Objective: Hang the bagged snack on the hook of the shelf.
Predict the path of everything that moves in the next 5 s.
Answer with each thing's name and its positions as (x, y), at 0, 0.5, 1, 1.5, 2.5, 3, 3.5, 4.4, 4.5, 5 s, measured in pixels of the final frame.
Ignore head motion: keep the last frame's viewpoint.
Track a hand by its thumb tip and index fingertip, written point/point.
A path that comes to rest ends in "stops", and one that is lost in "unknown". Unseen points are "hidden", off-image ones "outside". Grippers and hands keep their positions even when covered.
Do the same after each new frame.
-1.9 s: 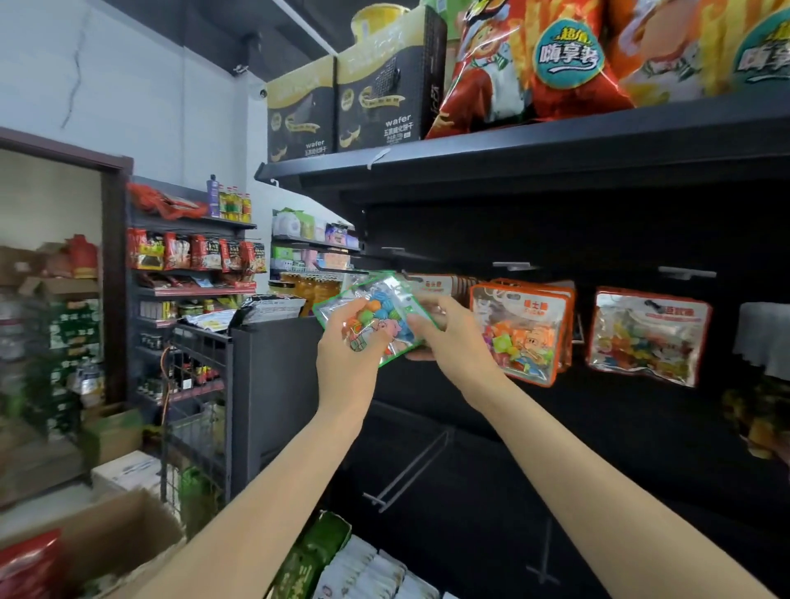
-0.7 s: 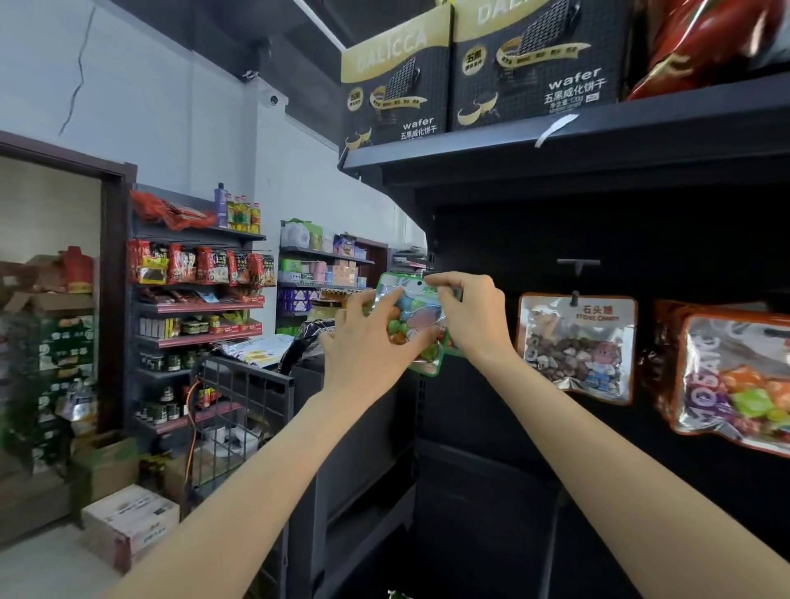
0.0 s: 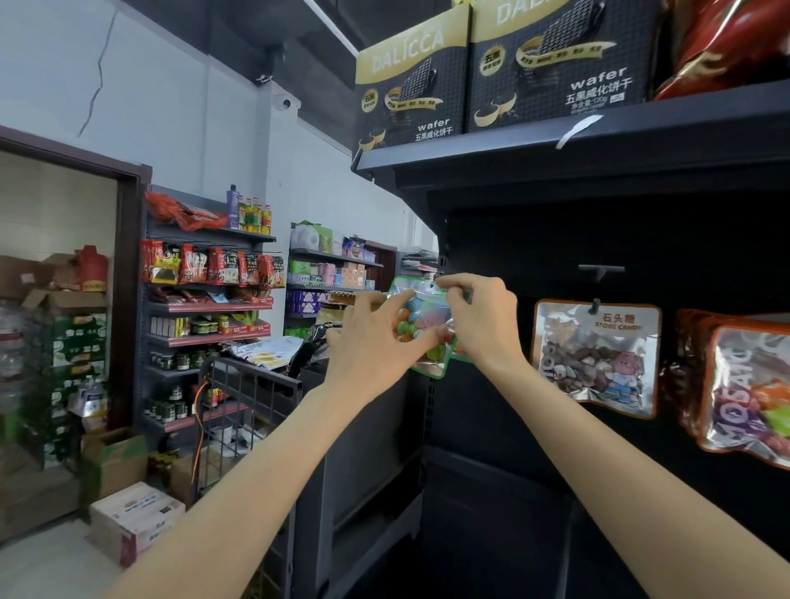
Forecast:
green-edged candy bag: (422, 326) (427, 329) (431, 331) hidden hidden hidden hidden hidden (465, 328) (465, 328)
red-edged jelly bean bag: hidden hidden hidden hidden hidden outside outside (98, 596) (151, 586) (565, 538)

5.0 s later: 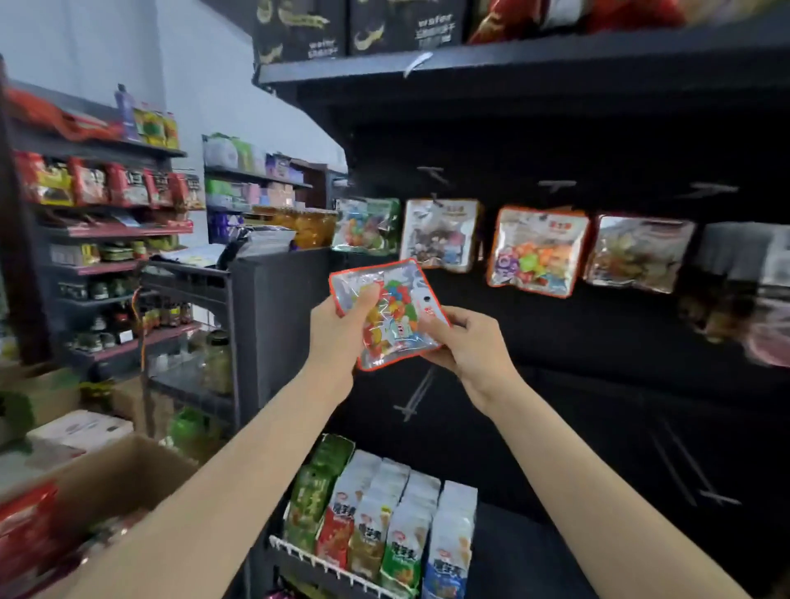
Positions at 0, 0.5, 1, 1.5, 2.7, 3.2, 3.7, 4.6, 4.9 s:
red-edged jelly bean bag: (389, 314) (633, 296) hidden hidden hidden hidden hidden hidden hidden
red-edged jelly bean bag: hidden (555, 330) (548, 264) (565, 261) (632, 260) (631, 271) (630, 270) (626, 255) (626, 255)
left hand: (381, 286)/(382, 289) (578, 265)/(594, 285) (604, 249)/(601, 236) (624, 254)/(618, 232) (681, 262)/(674, 218) (678, 273)/(665, 231) (674, 261)/(664, 224) (586, 262)/(579, 243) (335, 311)/(333, 299)

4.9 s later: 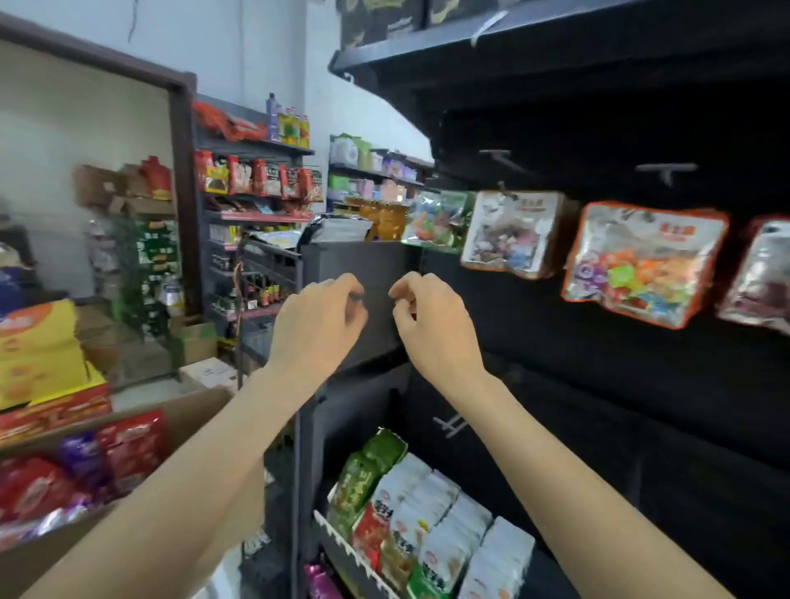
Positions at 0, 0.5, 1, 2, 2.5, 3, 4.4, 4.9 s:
pink-edged candy bag: hidden hidden (134, 514) (175, 395) (286, 354) (511, 325) (384, 214) (404, 213)
pink-edged candy bag: hidden hidden (87, 542) (110, 399) (247, 379) (436, 322) (329, 210) (345, 214)
left hand: (357, 303)/(360, 290) (82, 433)/(88, 433) (88, 503)/(96, 501) (103, 383)/(123, 394) (268, 313)/(259, 338) (452, 272)/(424, 311) (334, 193)/(339, 195) (340, 188)/(345, 186)
right hand: (402, 296)/(392, 289) (146, 421)/(145, 424) (142, 493)/(134, 483) (200, 369)/(190, 378) (306, 323)/(298, 332) unknown

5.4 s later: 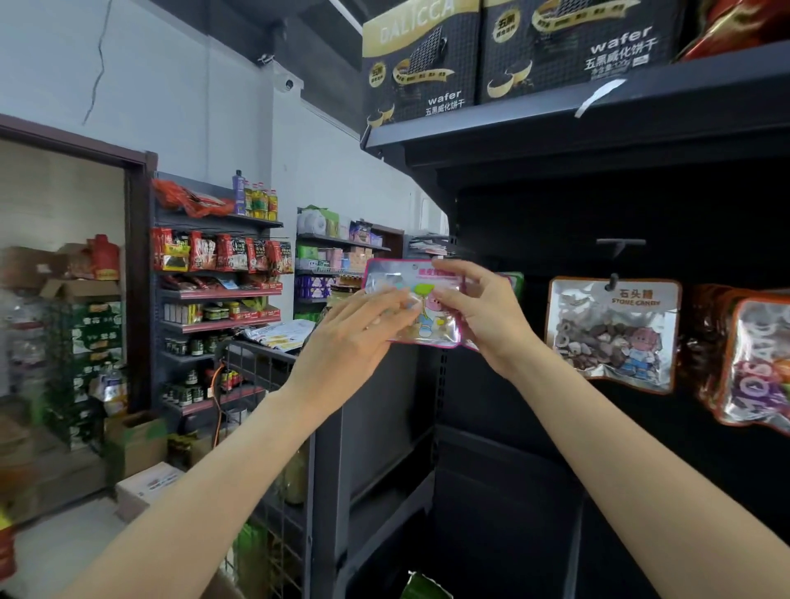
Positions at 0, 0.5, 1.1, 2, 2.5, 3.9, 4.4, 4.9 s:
pink-edged candy bag: (416, 303) (438, 304) (445, 306) (446, 305) (448, 302) (473, 309) stops
left hand: (389, 335)/(414, 305) (402, 335)/(421, 275) (411, 337)/(429, 277) (415, 333)/(433, 275) (424, 329)/(439, 262) (361, 361)/(365, 353) outside outside
right hand: (434, 292)/(430, 268) (451, 288)/(451, 256) stops

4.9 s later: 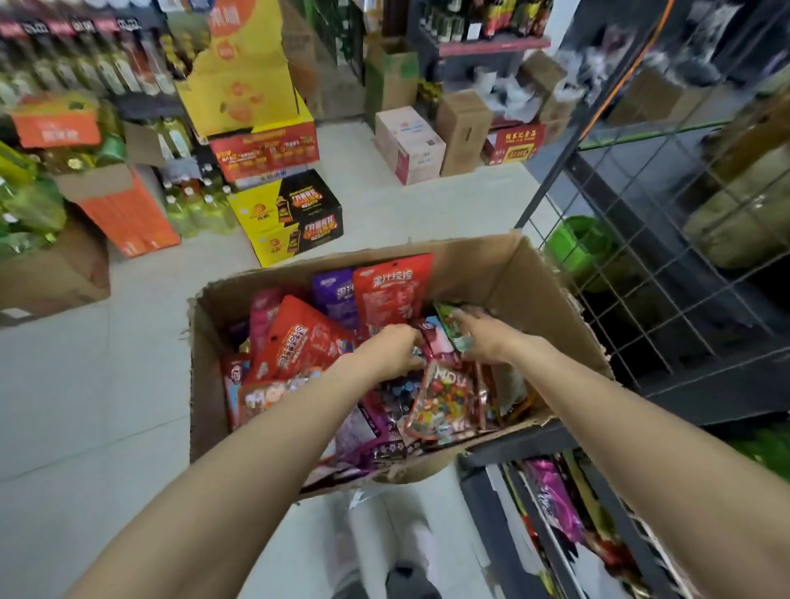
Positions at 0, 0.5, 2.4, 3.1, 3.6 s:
green-edged bag of orange candy: (454, 326) (455, 323) outside outside hidden
red-edged jelly bean bag: (442, 401) (431, 359) hidden hidden hidden
left hand: (423, 363)/(413, 353) (413, 317)/(408, 321) unknown
right hand: (459, 353)/(453, 307) (451, 339)/(464, 323) unknown

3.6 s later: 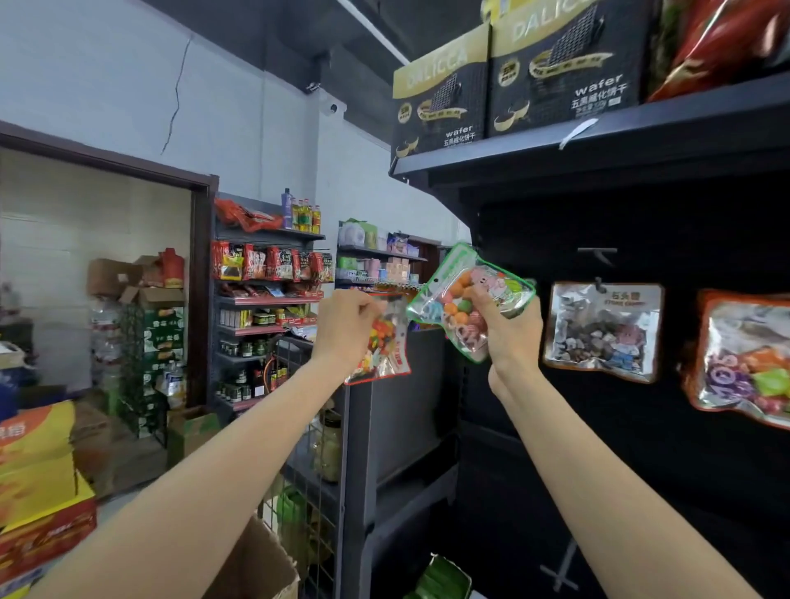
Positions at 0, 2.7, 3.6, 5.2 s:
red-edged jelly bean bag: (377, 340) (625, 370) outside outside
left hand: (383, 297)/(386, 315) (617, 354)/(618, 324) outside outside/(781, 376)

